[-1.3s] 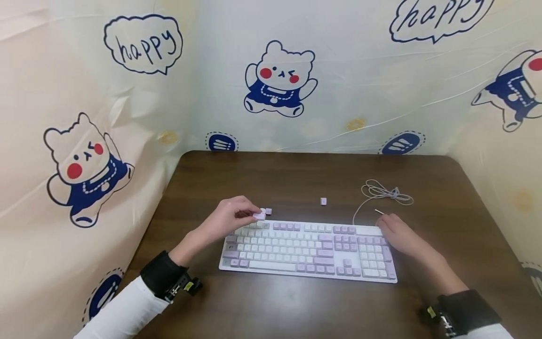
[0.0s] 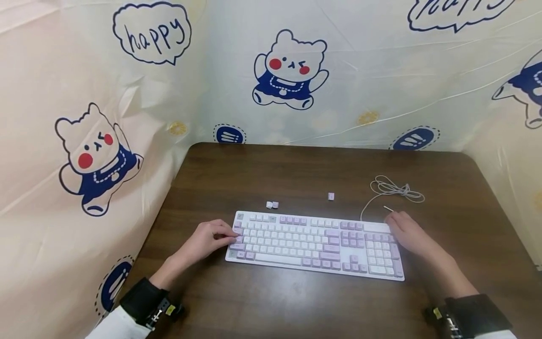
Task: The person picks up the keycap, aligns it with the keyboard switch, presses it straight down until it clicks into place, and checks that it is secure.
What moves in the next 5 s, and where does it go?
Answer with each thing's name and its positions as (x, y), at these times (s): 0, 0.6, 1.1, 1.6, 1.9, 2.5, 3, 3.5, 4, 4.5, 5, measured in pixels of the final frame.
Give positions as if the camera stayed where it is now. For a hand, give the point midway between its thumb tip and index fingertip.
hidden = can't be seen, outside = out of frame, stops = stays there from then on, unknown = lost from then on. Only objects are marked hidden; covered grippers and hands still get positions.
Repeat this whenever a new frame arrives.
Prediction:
white keycap: (268, 204) (268, 204) (268, 204) (268, 204) (268, 204) (268, 204) (268, 204) (268, 204) (271, 205) (271, 205) (276, 214)
left hand: (229, 240) (227, 238) (224, 234) (226, 235) (227, 235) (226, 236) (228, 212) (256, 202) (267, 204) (266, 204) (270, 216)

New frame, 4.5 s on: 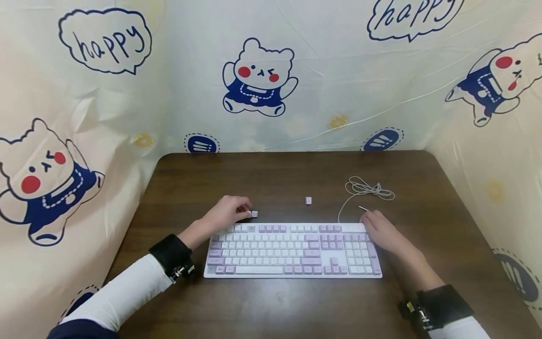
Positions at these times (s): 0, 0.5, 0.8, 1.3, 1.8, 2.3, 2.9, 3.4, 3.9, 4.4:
white keycap: (249, 214) (254, 223) (254, 226) stops
left hand: (244, 214) (249, 225) (247, 229) (247, 230) (246, 230) (245, 231) (244, 232) (245, 215) (249, 216) (240, 217)

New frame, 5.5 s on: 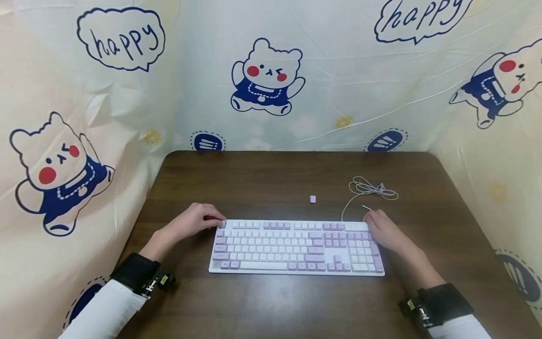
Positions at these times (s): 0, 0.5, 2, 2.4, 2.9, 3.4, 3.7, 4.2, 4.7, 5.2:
small lavender keycap: (313, 199) (313, 199) (313, 199) (313, 199) (313, 199) (313, 199) (315, 201) (304, 200) (264, 212) (228, 238)
left hand: (216, 223) (217, 227) (219, 225) (238, 212) (284, 200) (307, 199) (309, 202) (299, 202) (259, 215) (222, 243)

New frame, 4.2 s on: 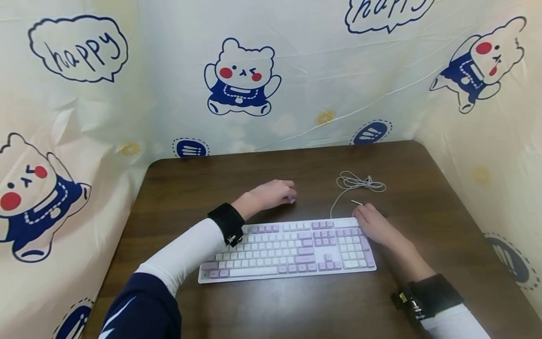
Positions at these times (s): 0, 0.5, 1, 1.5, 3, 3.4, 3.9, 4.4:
small lavender keycap: (291, 200) (250, 215) (214, 246) (203, 268) (203, 271) (203, 272) (204, 272) hidden
left hand: (285, 203) (243, 219) (207, 251) (197, 273) (196, 278) stops

